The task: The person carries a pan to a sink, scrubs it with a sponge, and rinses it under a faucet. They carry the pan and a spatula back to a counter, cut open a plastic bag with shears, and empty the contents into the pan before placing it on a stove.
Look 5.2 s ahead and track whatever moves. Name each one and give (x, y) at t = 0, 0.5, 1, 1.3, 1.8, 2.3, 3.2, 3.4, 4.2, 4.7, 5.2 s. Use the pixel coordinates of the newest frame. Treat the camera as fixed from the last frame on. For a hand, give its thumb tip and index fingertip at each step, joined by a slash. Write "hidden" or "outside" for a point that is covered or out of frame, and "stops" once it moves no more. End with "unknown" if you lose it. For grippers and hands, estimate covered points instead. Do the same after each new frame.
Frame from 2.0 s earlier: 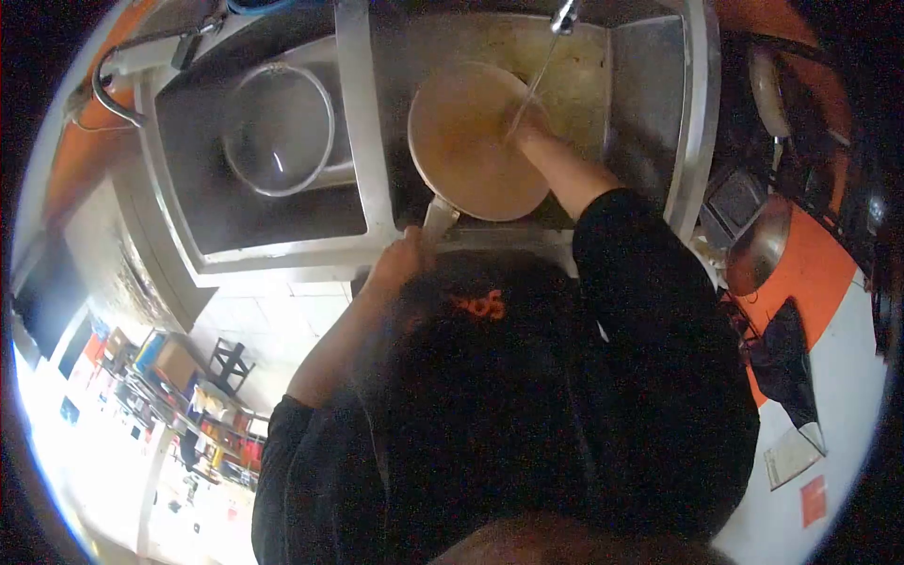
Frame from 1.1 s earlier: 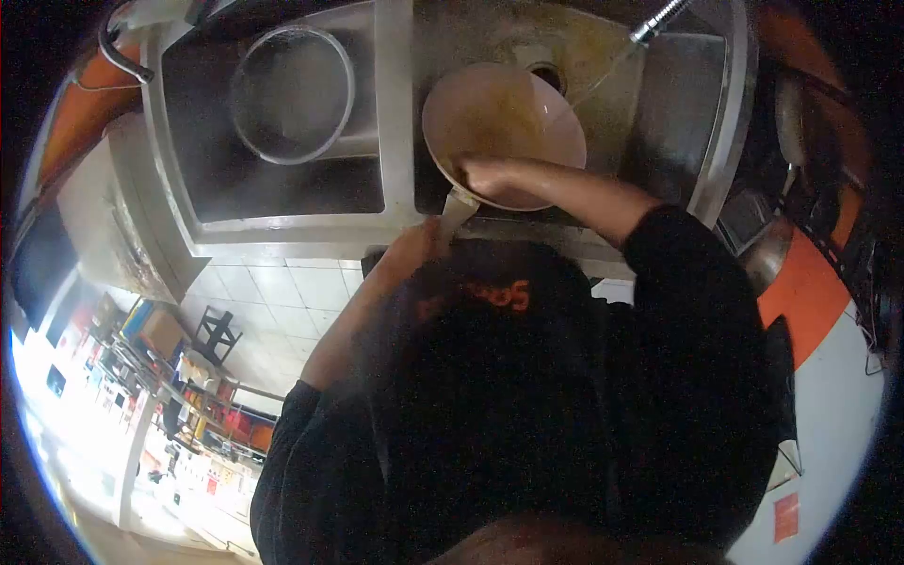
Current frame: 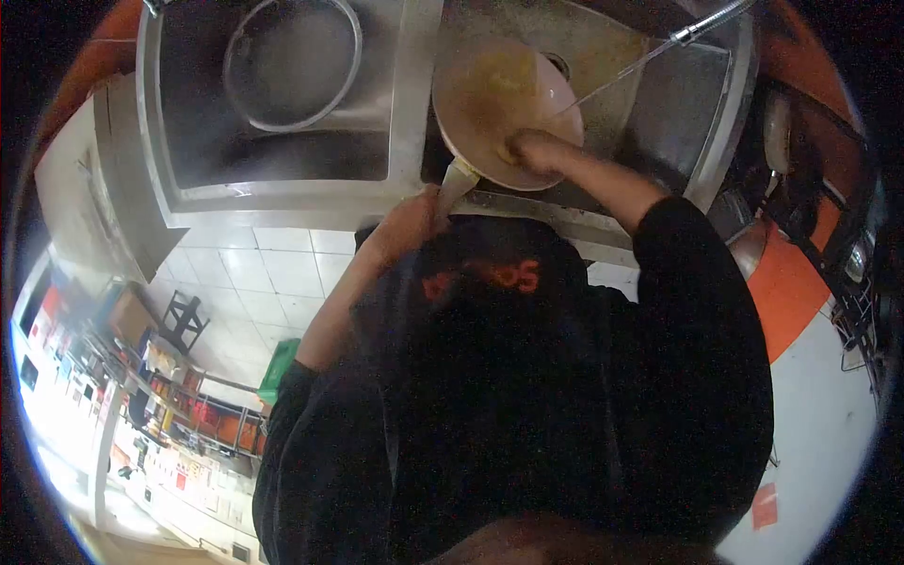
deep pink wok pan: (508, 113) (503, 110) (514, 113) (514, 111) (508, 109) (502, 112) (557, 115) (535, 103) (565, 124) (590, 100) (576, 91)
yellow sponge: (508, 150) (520, 90) (451, 82) (506, 93) (524, 69) outside stops
left hand: (444, 218)/(435, 193) (434, 210)/(423, 199) (438, 202)/(431, 183) (437, 201)/(431, 183) (433, 198)/(427, 179) (436, 207)/(426, 183) (414, 207)/(413, 186) (407, 210)/(405, 187) (441, 222)/(460, 182) (472, 166)/(496, 133) (465, 218)/(461, 198)
right hand: (507, 159)/(510, 155) (516, 69)/(511, 67) (466, 88)/(467, 86) (538, 84)/(528, 80) (566, 39)/(545, 48) (563, 21)/(550, 12) (497, 78)/(501, 65) (502, 156)/(499, 147) (502, 110)/(496, 88) (586, 101)/(575, 78) (612, 150)/(590, 126)

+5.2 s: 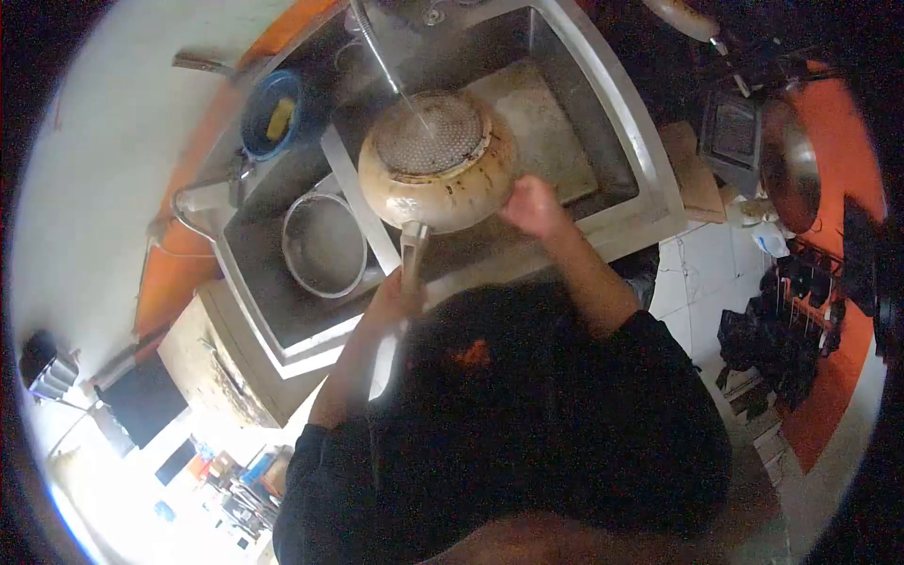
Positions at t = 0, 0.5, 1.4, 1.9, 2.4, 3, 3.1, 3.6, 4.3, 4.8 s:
deep pink wok pan: (438, 162) (424, 168) (446, 169) (424, 182) (365, 228) (309, 243) (257, 266) (222, 319) (239, 248) (525, 388)
gray slotted spatula: (223, 364) (223, 364) (223, 364) (223, 364) (223, 364) (223, 364) (223, 364) (223, 364) (220, 356) (201, 316)
left hand: (426, 293)/(420, 281) (399, 293)/(400, 291) (390, 308)/(386, 282) (410, 321)/(394, 302) (392, 367)/(382, 359) (385, 380)/(365, 372) (381, 382)/(365, 369) (320, 384)/(333, 372) (235, 377)/(233, 377) (223, 348)/(219, 347)
right hand: (512, 172)/(486, 171) (481, 114)/(460, 123) (524, 146)/(511, 153) (473, 144)/(470, 134) (415, 57)/(408, 48) (467, 53)/(465, 47) (486, 98)/(489, 90) (296, 345)/(295, 339) (347, 358)/(352, 362) (478, 430)/(491, 424)

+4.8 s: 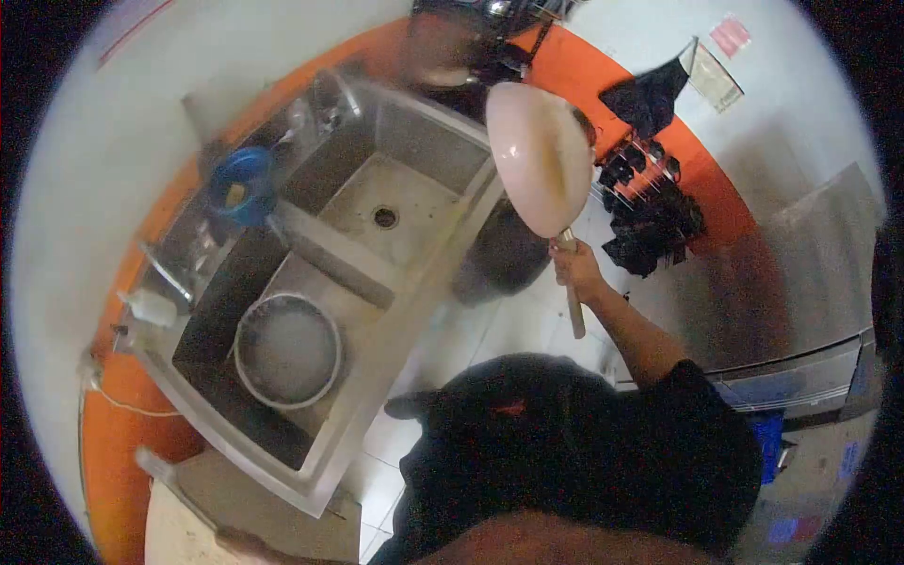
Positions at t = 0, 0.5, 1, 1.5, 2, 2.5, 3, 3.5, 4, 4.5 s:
deep pink wok pan: (540, 158) (625, 292) (643, 236) (589, 138) (527, 174) (557, 203) (561, 211) (577, 251) (605, 397) (633, 496)
frying pan with burnt center: (446, 74) (446, 74) (446, 74) (446, 74) (446, 74) (450, 79) (453, 70) (548, 94) (575, 115) (669, 524)
gray slotted spatula: (177, 489) (609, 261) (663, 243) (594, 146) (524, 165) (560, 193) (563, 201) (583, 245) (618, 394) (644, 487)
left hand: (224, 527)/(219, 530) (565, 295)/(564, 287) (654, 266)/(654, 255) (607, 192)/(609, 198) (591, 216)/(580, 213) (618, 209)/(614, 214) (626, 212)/(622, 215) (639, 254)/(632, 256) (649, 360)/(643, 367) (655, 427)/(652, 432)
right hand: (554, 252)/(555, 247) (636, 349)/(637, 352) (656, 290)/(658, 296) (609, 203)/(605, 203) (596, 187)/(594, 190) (483, 100)/(481, 96) (486, 94)/(486, 91) (581, 150)/(578, 144) (597, 189)/(595, 188) (687, 407)/(671, 420)

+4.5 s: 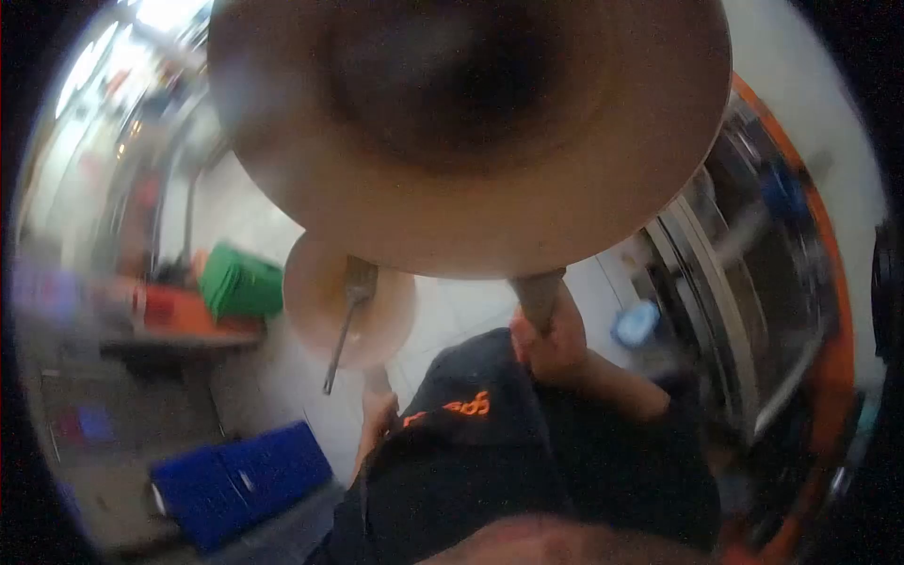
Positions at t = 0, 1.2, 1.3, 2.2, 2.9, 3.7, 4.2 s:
deep pink wok pan: (349, 299) (187, 224) (182, 226) (134, 223) (119, 233) (99, 265) (87, 282)
frying pan with burnt center: (470, 113) (173, 136) (171, 138) (149, 159) (138, 186) (123, 205) (127, 208)
gray slotted spatula: (350, 311) (189, 231) (185, 231) (136, 225) (120, 235) (100, 265) (89, 282)
left hand: (387, 395)/(383, 389) (215, 238)/(217, 241) (211, 235)/(214, 238) (148, 223)/(149, 225) (129, 233)/(130, 235) (108, 261)/(108, 261) (94, 281)/(94, 281)
right hand: (510, 325)/(515, 292) (206, 125)/(210, 125) (199, 129)/(203, 129) (159, 163)/(162, 160) (145, 184)/(146, 182) (127, 204)/(128, 202) (130, 207)/(130, 206)

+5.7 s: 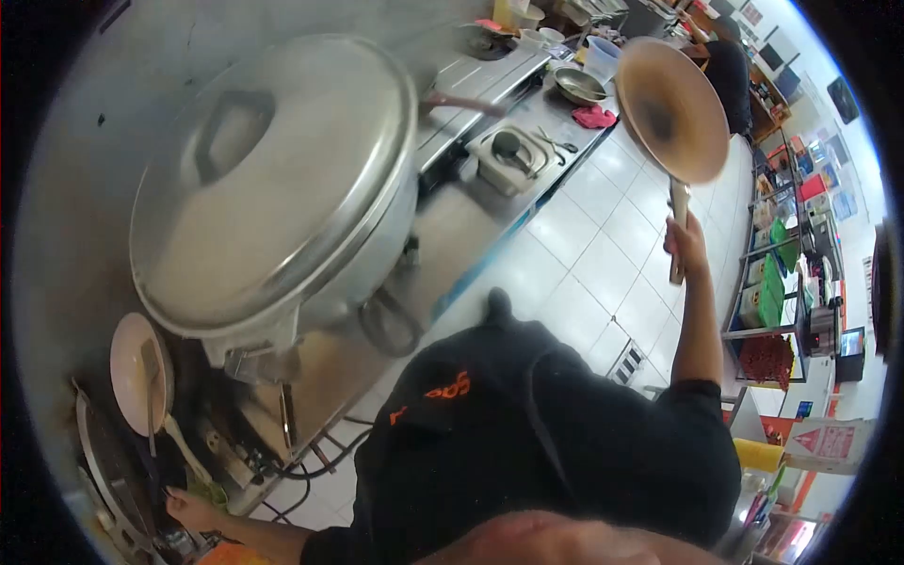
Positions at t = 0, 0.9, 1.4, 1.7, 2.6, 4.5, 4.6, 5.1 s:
frying pan with burnt center: (672, 110) (484, 19) stops
black stove knob: hidden (547, 69) (538, 82) (531, 83) (539, 76) hidden hidden hidden
left hand: (168, 487)/(171, 496) (444, 476)/(448, 484) (453, 461)/(458, 471) (452, 453)/(456, 463) (468, 442)/(473, 454) (493, 325)/(493, 333) (526, 285)/(524, 293) (639, 172)/(633, 171)
right hand: (667, 218)/(667, 209) (535, 42)/(533, 48) (539, 85)/(541, 81) (537, 84)/(535, 83) (536, 81)/(537, 78) (645, 333)/(643, 332) (657, 332)/(657, 336) (668, 224)/(666, 220)

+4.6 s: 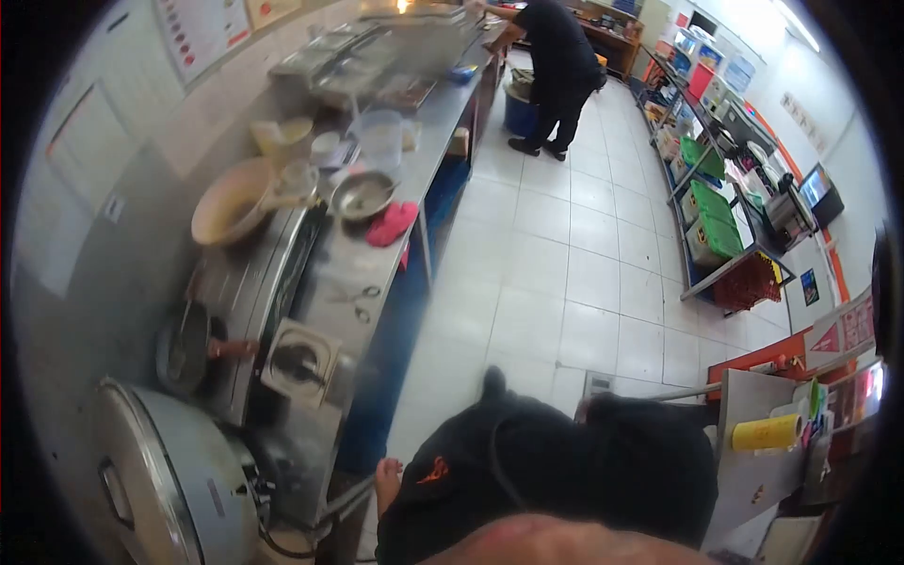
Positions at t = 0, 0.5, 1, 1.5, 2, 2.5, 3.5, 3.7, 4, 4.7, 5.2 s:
black-handled kitchen shears: (355, 299) (355, 299) (385, 221) (419, 149) (433, 108) (457, 117) (481, 93) (474, 89) (466, 104) (423, 57) (417, 51)
clear plastic bag of yellow food: (410, 136) (410, 136) (410, 136) (410, 136) (410, 136) (410, 136) (412, 135) (412, 137) (417, 117) (426, 41) (430, 33)
left hand: (391, 460)/(396, 464) (445, 282)/(440, 284) (355, 290)/(338, 299) (419, 107)/(409, 105) (443, 83)/(436, 78) (399, 110)/(391, 112) (391, 131)/(389, 136) (391, 133)/(389, 138) (401, 116)/(398, 122) (412, 48)/(410, 49) (415, 39)/(414, 39)
right hand: (575, 415)/(577, 417) (544, 275)/(541, 271) (460, 207)/(455, 206) (432, 127)/(421, 128) (469, 81)/(453, 86) (469, 87)/(463, 86) (485, 91)/(476, 93) (475, 90)/(470, 93) (467, 105)/(459, 101) (440, 41)/(426, 28) (435, 28)/(426, 17)

